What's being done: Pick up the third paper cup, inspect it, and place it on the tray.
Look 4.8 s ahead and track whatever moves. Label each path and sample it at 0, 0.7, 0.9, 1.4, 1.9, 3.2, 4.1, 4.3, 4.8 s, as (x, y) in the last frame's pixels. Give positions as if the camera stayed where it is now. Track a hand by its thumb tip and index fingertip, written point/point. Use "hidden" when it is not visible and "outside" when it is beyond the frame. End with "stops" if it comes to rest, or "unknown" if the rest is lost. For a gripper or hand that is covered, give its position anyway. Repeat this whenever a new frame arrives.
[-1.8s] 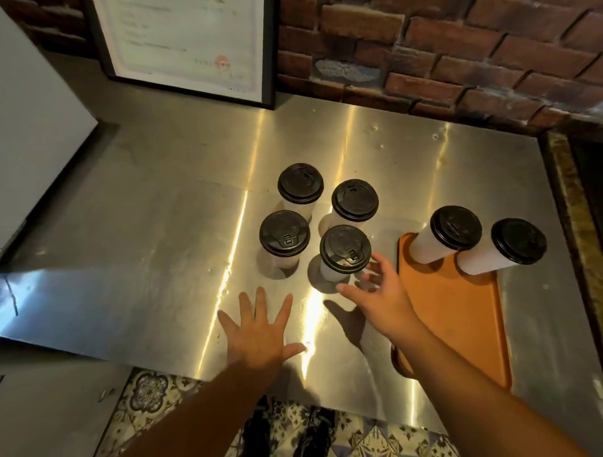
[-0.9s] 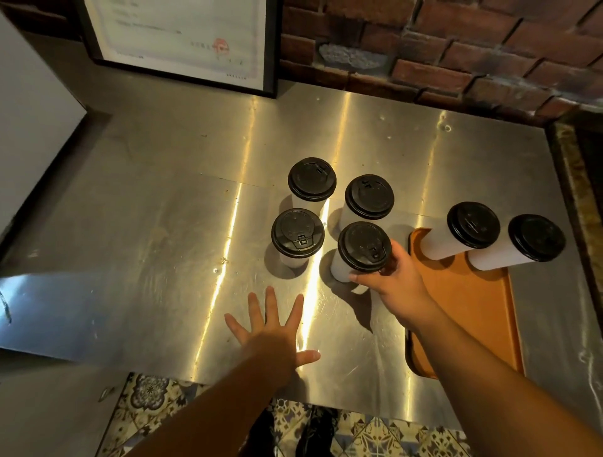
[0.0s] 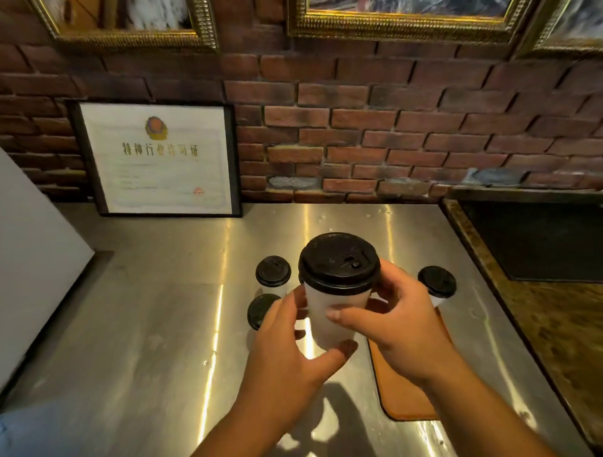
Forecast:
white paper cup with black lid: (337, 289) (328, 308) (331, 317) (324, 321) (312, 306) (312, 289) (323, 299) (331, 298) (339, 294)
left hand: (357, 347)/(318, 284) (367, 395)/(313, 300) (377, 414)/(320, 313) (376, 412)/(308, 317) (339, 392)/(292, 302) (358, 377)/(294, 271) (371, 392)/(308, 276) (371, 392)/(314, 281) (378, 384)/(323, 274)
right hand: (331, 313)/(341, 260) (317, 366)/(335, 281) (322, 381)/(337, 280) (312, 389)/(338, 267) (289, 387)/(326, 258) (294, 346)/(327, 243) (306, 368)/(338, 247) (316, 366)/(349, 247) (329, 353)/(358, 241)

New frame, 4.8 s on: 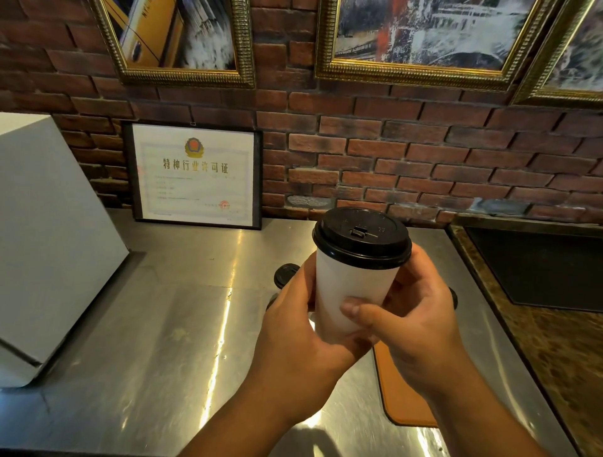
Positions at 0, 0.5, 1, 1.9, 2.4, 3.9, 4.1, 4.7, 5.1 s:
white paper cup with black lid: (356, 273) (355, 268) (346, 261) (344, 255) (340, 255) (334, 263) stops
left hand: (382, 339)/(345, 257) (383, 329)/(343, 252) (377, 331)/(334, 246) (380, 322)/(335, 241) (378, 330)/(330, 240) (367, 328)/(319, 248) (366, 332)/(327, 248) stops
right hand: (349, 308)/(371, 236) (348, 300)/(366, 233) (334, 291)/(361, 228) (332, 286)/(357, 226) (331, 290)/(354, 226) (323, 308)/(346, 236) (324, 316)/(344, 244) (317, 318)/(343, 241) (318, 315)/(344, 243)

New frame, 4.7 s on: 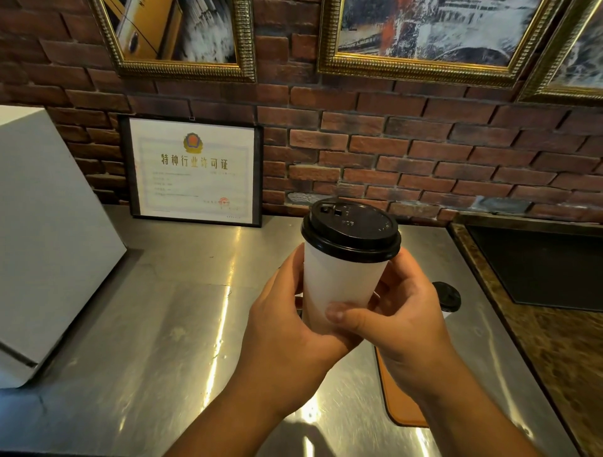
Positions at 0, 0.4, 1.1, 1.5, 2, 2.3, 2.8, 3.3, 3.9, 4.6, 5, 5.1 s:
left hand: (376, 337)/(333, 251) (378, 336)/(336, 252) (378, 322)/(336, 249) (382, 323)/(340, 251) (381, 330)/(329, 243) (379, 327)/(329, 243) (370, 328)/(332, 241) (375, 330)/(330, 239) (375, 328)/(327, 242) (376, 337)/(331, 249) (382, 337)/(333, 247) (384, 339)/(331, 246)
right hand: (326, 323)/(354, 243) (327, 320)/(353, 245) (330, 322)/(355, 241) (332, 322)/(359, 235) (333, 319)/(357, 238) (328, 315)/(355, 231) (327, 314)/(358, 230) (328, 317)/(356, 231) (327, 310)/(354, 230) (337, 297)/(354, 233) stops

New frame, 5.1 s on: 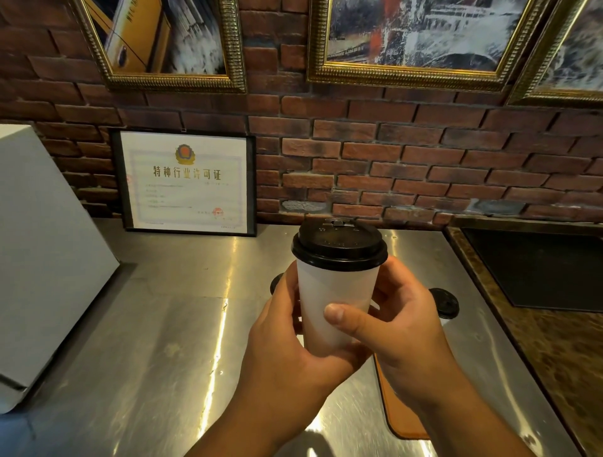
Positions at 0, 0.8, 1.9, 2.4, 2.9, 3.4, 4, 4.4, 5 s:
left hand: (377, 359)/(321, 263) (380, 359)/(330, 265) (378, 358)/(324, 266) (376, 353)/(322, 263) (375, 350)/(322, 261) (373, 350)/(325, 265) (370, 346)/(325, 262) stops
right hand: (330, 318)/(348, 250) (336, 321)/(348, 255) (331, 333)/(350, 255) (330, 336)/(352, 253) (327, 340)/(354, 251) (327, 341)/(353, 254) (326, 335)/(348, 253) (327, 335)/(345, 251) (321, 340)/(343, 255)

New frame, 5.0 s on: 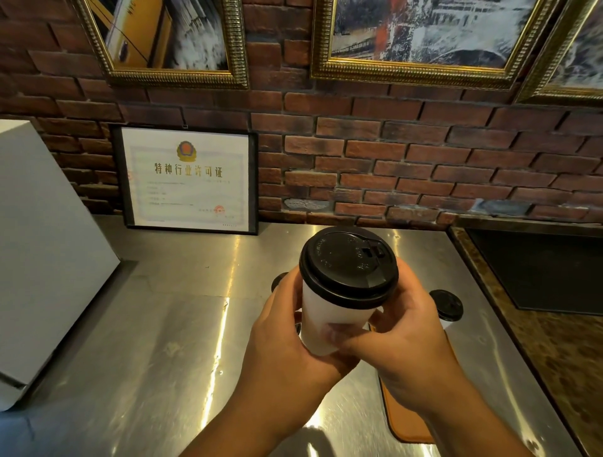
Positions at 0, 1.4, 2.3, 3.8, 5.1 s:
white paper cup with black lid: (344, 291) (341, 298) (349, 306) (366, 310) (363, 306)
left hand: (373, 351)/(329, 268) (375, 367)/(323, 268) (386, 385)/(335, 284) (406, 392)/(337, 271) (395, 382)/(326, 268)
right hand: (324, 348)/(347, 259) (330, 349)/(349, 258) (341, 359)/(351, 267) (363, 350)/(380, 266) (358, 338)/(370, 259)

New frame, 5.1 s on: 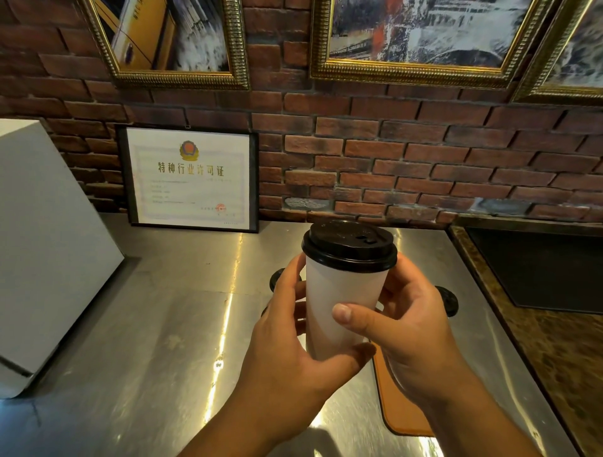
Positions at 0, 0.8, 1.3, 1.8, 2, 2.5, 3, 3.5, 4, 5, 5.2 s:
white paper cup with black lid: (346, 289) (343, 299) (340, 308) (346, 324) (341, 326) (335, 334) (333, 332) (327, 316) (321, 322) (340, 311) (342, 310)
left hand: (374, 361)/(312, 254) (370, 355)/(323, 267) (365, 361)/(320, 276) (375, 376)/(327, 281) (368, 373)/(326, 281) (360, 381)/(319, 288) (359, 371)/(316, 286) (357, 375)/(306, 283) (323, 375)/(293, 300) (371, 361)/(323, 272) (371, 357)/(329, 275)
right hand: (338, 317)/(355, 247) (335, 332)/(362, 255) (324, 353)/(352, 270) (330, 348)/(344, 243) (329, 347)/(336, 253) (324, 352)/(330, 266) (312, 363)/(348, 236) (297, 313)/(371, 231) (286, 326)/(369, 225) (362, 274)/(341, 244) (362, 273)/(345, 242)

